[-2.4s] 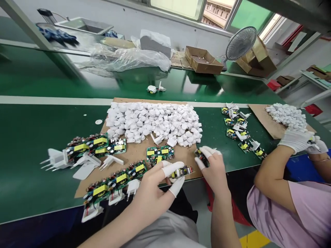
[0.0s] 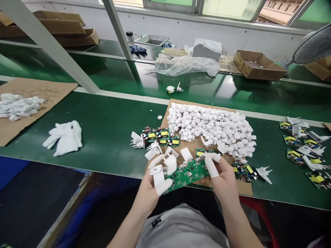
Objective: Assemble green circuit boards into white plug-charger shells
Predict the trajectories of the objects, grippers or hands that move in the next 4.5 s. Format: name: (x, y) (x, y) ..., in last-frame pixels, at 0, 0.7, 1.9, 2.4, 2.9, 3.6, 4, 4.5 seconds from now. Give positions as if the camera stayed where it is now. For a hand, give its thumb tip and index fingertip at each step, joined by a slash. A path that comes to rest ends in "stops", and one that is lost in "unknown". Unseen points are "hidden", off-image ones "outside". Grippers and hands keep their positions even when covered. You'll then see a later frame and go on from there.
green circuit board with white plug: (207, 164) (207, 164) (207, 164) (207, 164) (207, 164) (207, 164) (206, 167) (207, 177)
green circuit board with white plug: (199, 167) (187, 175) (196, 161) (187, 152) stops
green circuit board with white plug: (183, 176) (167, 175) (153, 168) (175, 173) (180, 177) (184, 168) stops
green circuit board with white plug: (167, 185) (147, 176) (138, 174) (155, 174) (158, 177) (149, 171) (162, 164) (161, 165)
left hand: (171, 178)/(165, 157) (159, 176)/(139, 162) (145, 170)/(131, 169) (156, 176)/(155, 165) (160, 178)/(153, 163) (151, 175)/(150, 160) (159, 177)/(166, 161) (154, 180)/(154, 162)
right hand: (204, 157)/(199, 156) (185, 176)/(188, 164) (195, 166)/(196, 156) (180, 176)/(185, 149) (179, 175)/(179, 155) (189, 179)/(181, 166) (208, 168)/(207, 156) (208, 179)/(202, 167)

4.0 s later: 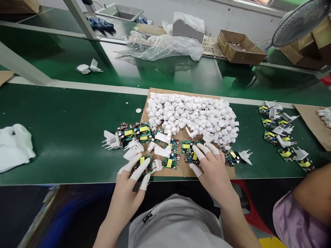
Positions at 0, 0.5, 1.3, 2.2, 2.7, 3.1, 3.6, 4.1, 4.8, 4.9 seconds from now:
green circuit board with white plug: (192, 158) (194, 169) (187, 168) stops
green circuit board with white plug: (188, 146) (188, 146) (188, 146) (193, 157) (187, 142) (191, 142) stops
green circuit board with white plug: (201, 147) (201, 147) (199, 149) (224, 158) (229, 145) (208, 147) stops
green circuit board with white plug: (128, 133) (128, 133) (128, 133) (128, 133) (128, 133) (128, 133) (130, 132) (107, 123) (107, 154) (113, 159)
green circuit board with white plug: (143, 130) (143, 130) (143, 130) (143, 130) (143, 130) (143, 130) (146, 128) (130, 113) (142, 142) (143, 146)
left hand: (144, 176)/(148, 159) (136, 182)/(130, 164) (170, 172)/(177, 159) (185, 161)/(199, 149) (186, 147)/(193, 135) (189, 154)/(202, 138) (125, 142)/(130, 123) (109, 132)/(114, 118) (72, 188)/(118, 156) (109, 171)/(125, 159)
right hand: (194, 159)/(192, 147) (194, 170)/(188, 160) (206, 152)/(201, 156) (222, 156)/(218, 149) (227, 146)/(224, 137) (210, 157)/(204, 149) (206, 153)/(199, 148) (179, 145)/(166, 128) unknown

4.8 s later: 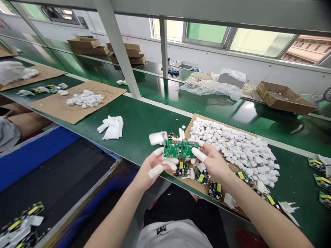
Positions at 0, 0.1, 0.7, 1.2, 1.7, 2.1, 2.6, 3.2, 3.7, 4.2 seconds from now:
green circuit board with white plug: (215, 189) (215, 189) (215, 189) (215, 189) (215, 189) (215, 189) (215, 189) (215, 189) (219, 191) (217, 177)
green circuit board with white plug: (173, 149) (170, 154) (165, 163) (160, 167) (162, 167) (156, 165) (148, 156) (157, 163) stops
green circuit board with white plug: (190, 149) (187, 154) (185, 161) (183, 165) (182, 163) (183, 159) (258, 178) (255, 216) (267, 226) (238, 207)
left hand: (162, 160)/(173, 154) (173, 160)/(173, 158) (174, 162)/(169, 162) (166, 164)/(162, 167) (167, 165)/(159, 165) (159, 161)/(155, 162) (151, 158)/(145, 160) (154, 165)/(156, 151) (215, 190)/(223, 185) (219, 182)/(222, 175)

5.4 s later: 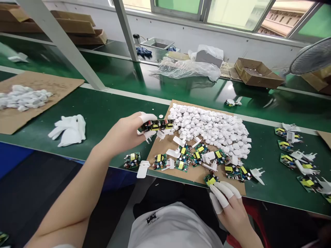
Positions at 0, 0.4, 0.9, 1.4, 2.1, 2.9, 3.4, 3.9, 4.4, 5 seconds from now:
green circuit board with white plug: (151, 126) (141, 139) (169, 165) (149, 164) (117, 164) (141, 153) (164, 152) (194, 165) (203, 168) (202, 173)
green circuit board with white plug: (167, 125) (165, 134) (185, 165) (170, 165) (164, 137) hidden hidden hidden hidden hidden
left hand: (151, 129)/(155, 122) (144, 143)/(148, 132) (157, 175)/(172, 184) (150, 164)/(156, 158) (122, 158)/(119, 156) (144, 149)/(146, 148) (163, 144)/(165, 150) (199, 159)/(197, 169) (204, 164)/(206, 167) (202, 167)/(205, 170)
right hand: (215, 193)/(211, 186) (219, 188)/(215, 178) (193, 171)/(183, 174) (161, 168)/(160, 156) (164, 142)/(162, 144) (194, 127)/(190, 125) (199, 128)/(191, 126) (205, 174)/(202, 171) (202, 173)/(203, 158) (201, 172)/(203, 166)

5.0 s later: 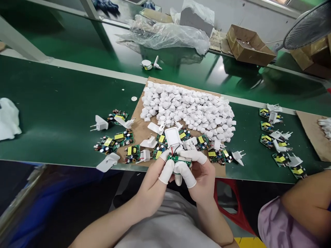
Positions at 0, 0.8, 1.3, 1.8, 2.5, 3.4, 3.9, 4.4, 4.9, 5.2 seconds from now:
green circuit board with white plug: (180, 163) (175, 165) (176, 165) (175, 166) (177, 167) (177, 164) (177, 166) (176, 165) (177, 169) (175, 169)
small white pad: hidden (178, 164) (176, 164) (176, 166) (178, 171) (178, 165) (178, 166) (178, 165) (178, 169) (176, 169)
left hand: (176, 158)/(183, 159) (179, 155)/(180, 154) (179, 162)/(180, 145) (173, 157)/(173, 142) (172, 163)/(177, 143) (179, 159)/(187, 154) (173, 159)/(175, 144) (173, 157)/(175, 143) (176, 169)/(182, 144) (173, 172)/(182, 150)
right hand: (176, 163)/(179, 157) (183, 170)/(175, 154) (184, 160)/(174, 151) (171, 170)/(168, 155) (173, 167)/(171, 158) (183, 155)/(173, 157) (170, 171)/(170, 156) (168, 178)/(172, 151) (181, 174)/(175, 156) (175, 165)/(168, 159)

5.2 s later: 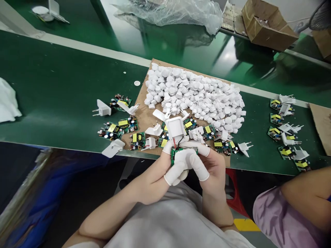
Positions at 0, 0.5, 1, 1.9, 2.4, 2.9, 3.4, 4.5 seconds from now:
green circuit board with white plug: (184, 158) (181, 153) (180, 157) (180, 161) (179, 159) (184, 152) (177, 157) (173, 153)
left hand: (183, 160)/(190, 138) (178, 147)/(187, 137) (178, 161)/(185, 136) (183, 163)/(193, 144) (175, 153)/(186, 138) (175, 154)/(179, 136) (170, 149)/(179, 137) (163, 146)/(171, 137)
right hand: (185, 153)/(177, 147) (185, 148)/(176, 145) (177, 160)/(174, 146) (183, 157)/(174, 151) (176, 168)/(171, 148) (185, 154)/(179, 143) (215, 125)/(214, 103) (221, 112)/(217, 110)

